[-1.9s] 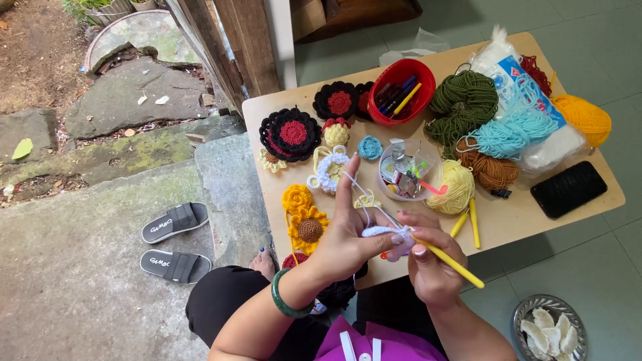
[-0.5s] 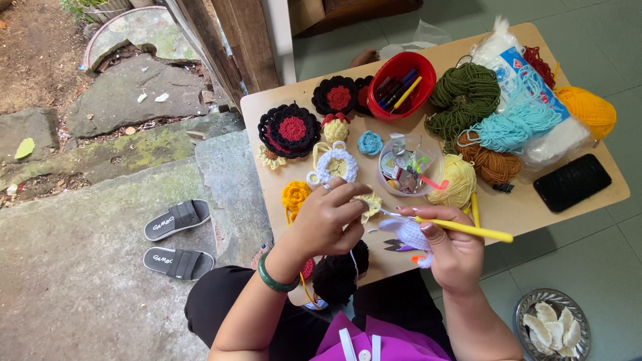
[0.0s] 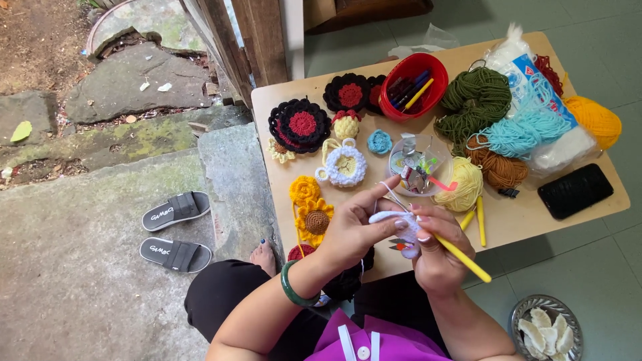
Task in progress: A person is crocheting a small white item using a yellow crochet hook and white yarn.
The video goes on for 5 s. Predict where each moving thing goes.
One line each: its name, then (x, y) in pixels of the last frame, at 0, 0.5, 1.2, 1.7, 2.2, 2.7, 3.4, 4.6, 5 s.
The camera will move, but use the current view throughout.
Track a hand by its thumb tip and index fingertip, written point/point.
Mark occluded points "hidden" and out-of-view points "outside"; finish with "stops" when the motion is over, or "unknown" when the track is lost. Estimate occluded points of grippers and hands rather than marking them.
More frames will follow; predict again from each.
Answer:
yellow crochet hook: (451, 249) (454, 247) (468, 244) (462, 233) (477, 244) (477, 245) (444, 276) (465, 240) (453, 269)
small white crochet piece: (403, 228) (402, 231) (400, 235) (395, 237) (389, 235) (390, 234) (403, 228) (401, 239) (406, 237)
left hand: (405, 225)/(397, 178) (401, 222)/(391, 168) (398, 232)/(399, 175) (394, 231)/(402, 181) (382, 224)/(393, 179) (376, 222)/(393, 179) (397, 223)/(392, 182) (393, 230)/(403, 188) (399, 229)/(406, 192)
right hand: (424, 232)/(421, 222) (422, 228)/(414, 224) (442, 238)/(433, 235) (444, 237)/(433, 230) (449, 244)/(431, 238) (440, 241)/(431, 236) (419, 249)/(417, 240) (443, 240)/(433, 230) (424, 243)/(420, 244)

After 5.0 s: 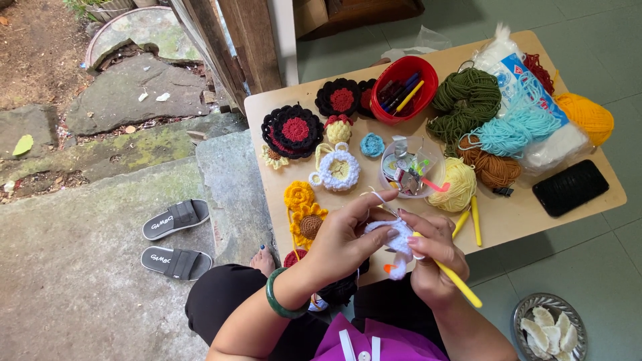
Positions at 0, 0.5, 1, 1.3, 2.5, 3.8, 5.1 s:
yellow crochet hook: (445, 269) (456, 240) (450, 235) (450, 232) (468, 248) (445, 223) (474, 239)
left hand: (391, 231)/(397, 193) (391, 237)/(401, 194) (392, 243)/(404, 197) (393, 237)/(401, 195) (390, 234)/(394, 194) (400, 233)/(387, 169) (393, 231)/(385, 170)
right hand: (416, 244)/(412, 245) (437, 243)/(424, 227) (435, 239)/(422, 225) (435, 234)/(421, 224) (443, 243)/(426, 232) (453, 227)/(437, 223) (465, 245)/(447, 239)

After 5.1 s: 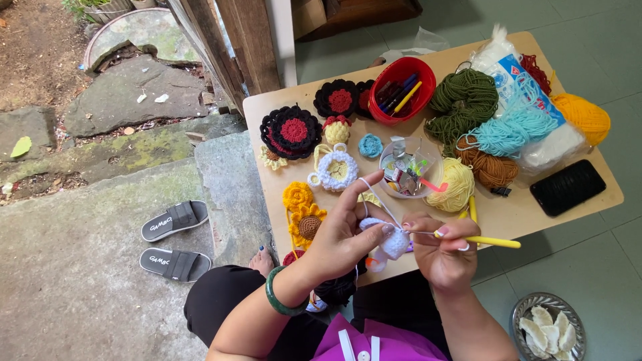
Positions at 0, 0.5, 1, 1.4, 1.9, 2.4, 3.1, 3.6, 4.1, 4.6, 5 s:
yellow crochet hook: (471, 239) (470, 264) (436, 277) (471, 275) (466, 252) (456, 268) (455, 264) (469, 251) (457, 242) (454, 235) (466, 236)
small white crochet piece: (390, 242) (389, 232) (401, 232) (396, 244) (392, 235) (391, 244) (390, 243) (383, 245) (397, 239) (395, 244) (381, 241)
left hand: (391, 230)/(383, 170) (385, 225)/(375, 175) (393, 229)/(367, 176) (388, 239)/(383, 174) (393, 229)/(378, 167) (398, 244)/(394, 185) (389, 240)/(383, 176) (388, 245)/(390, 181) (397, 240)/(385, 178) (396, 241)/(390, 179) (386, 240)/(387, 182)
right hand: (463, 245)/(445, 238) (436, 254)/(428, 243) (413, 249)/(412, 244) (446, 270)/(438, 263) (439, 251)/(430, 242) (437, 268)/(428, 262) (436, 257)/(429, 258) (444, 250)/(438, 250) (444, 241)/(431, 229) (441, 237)/(427, 231) (450, 241)/(430, 238)

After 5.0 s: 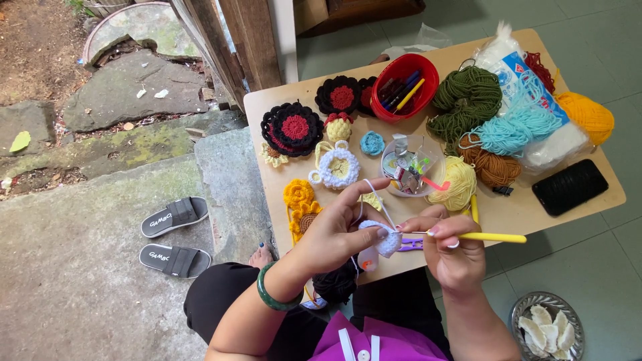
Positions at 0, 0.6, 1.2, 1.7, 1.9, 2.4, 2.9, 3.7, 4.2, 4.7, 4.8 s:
yellow crochet hook: (469, 236) (438, 286) (482, 252) (426, 273) (442, 284) (463, 252) (453, 246) (476, 249) (444, 276) (477, 263) (478, 251)
small white crochet piece: (383, 240) (400, 233) (390, 237) (393, 235) (397, 248) (377, 232) (395, 237) (383, 241) (388, 222) (387, 247) (386, 240)
left hand: (388, 238)/(390, 180) (397, 231)/(383, 182) (388, 231)/(387, 176) (398, 233)/(392, 183) (398, 247)/(399, 192) (383, 237)/(387, 184) (402, 241)/(392, 184) (383, 229)/(385, 179) (390, 227)/(378, 185) (386, 237)/(390, 178) (386, 233)/(388, 174)
right hand: (452, 240)/(433, 237) (415, 262)/(415, 257) (456, 249)/(446, 246) (408, 246)/(398, 244) (417, 278)/(412, 272) (440, 250)/(439, 250) (431, 243)/(426, 236) (445, 246)/(437, 244) (417, 255)/(412, 251) (445, 254)/(442, 257) (450, 249)/(444, 249)

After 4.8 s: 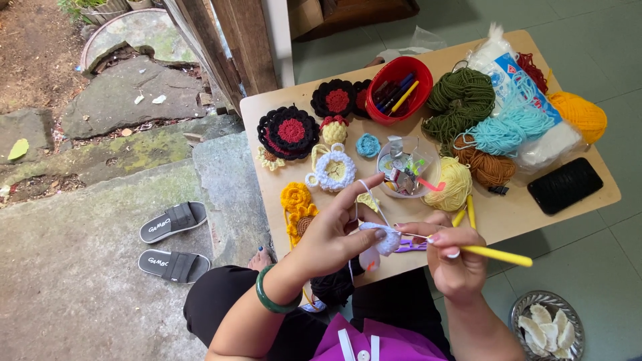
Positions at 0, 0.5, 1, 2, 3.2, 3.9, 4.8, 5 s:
yellow crochet hook: (473, 250) (455, 254) (449, 225) (460, 234) (457, 246) (455, 256) (452, 258) (451, 261)
small white crochet piece: (382, 240) (390, 238) (381, 225) stops
left hand: (382, 233)/(383, 175) (393, 235)/(388, 178) (384, 217)/(386, 181) (387, 219)/(391, 208) (391, 225)/(393, 210) (385, 212)/(386, 211) (388, 215)/(392, 216) (385, 212)/(389, 210)
right hand: (446, 248)/(439, 248) (429, 245)/(425, 239) (429, 222)/(419, 214) (434, 226)/(423, 219) (431, 234)/(427, 230) (431, 248)/(425, 241) (423, 247)/(419, 236) (423, 247)/(419, 238)

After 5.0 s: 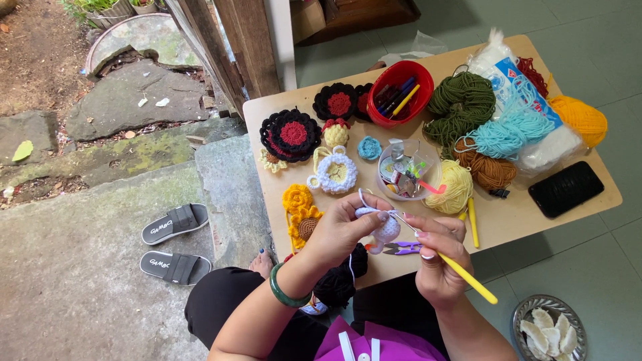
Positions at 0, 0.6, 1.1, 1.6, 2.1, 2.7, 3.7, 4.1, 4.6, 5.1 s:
yellow crochet hook: (450, 263) (452, 266) (452, 266) (441, 267) (445, 240) (430, 222) (435, 217) (431, 209) (441, 216) (453, 223)
small white crochet piece: (383, 229) (386, 233) (386, 233) (390, 234) (397, 235) (397, 244) (400, 241) (407, 232) (392, 236) (375, 237)
left hand: (385, 214)/(389, 212) (387, 217)/(390, 215) (387, 217)/(390, 217) (390, 229)/(396, 194) (396, 227)/(339, 161) (347, 194)/(344, 161) (377, 227)/(383, 202) (361, 210)/(383, 213) (388, 230)/(394, 201) (380, 230)/(390, 211)
right hand: (423, 249)/(419, 240) (422, 253)/(419, 243) (422, 252)/(420, 242) (415, 249)/(413, 240) (422, 234)/(416, 227) (417, 223)/(402, 224) (423, 218)/(406, 218) (428, 207)/(409, 210) (430, 214)/(412, 208) (433, 227)/(416, 224)

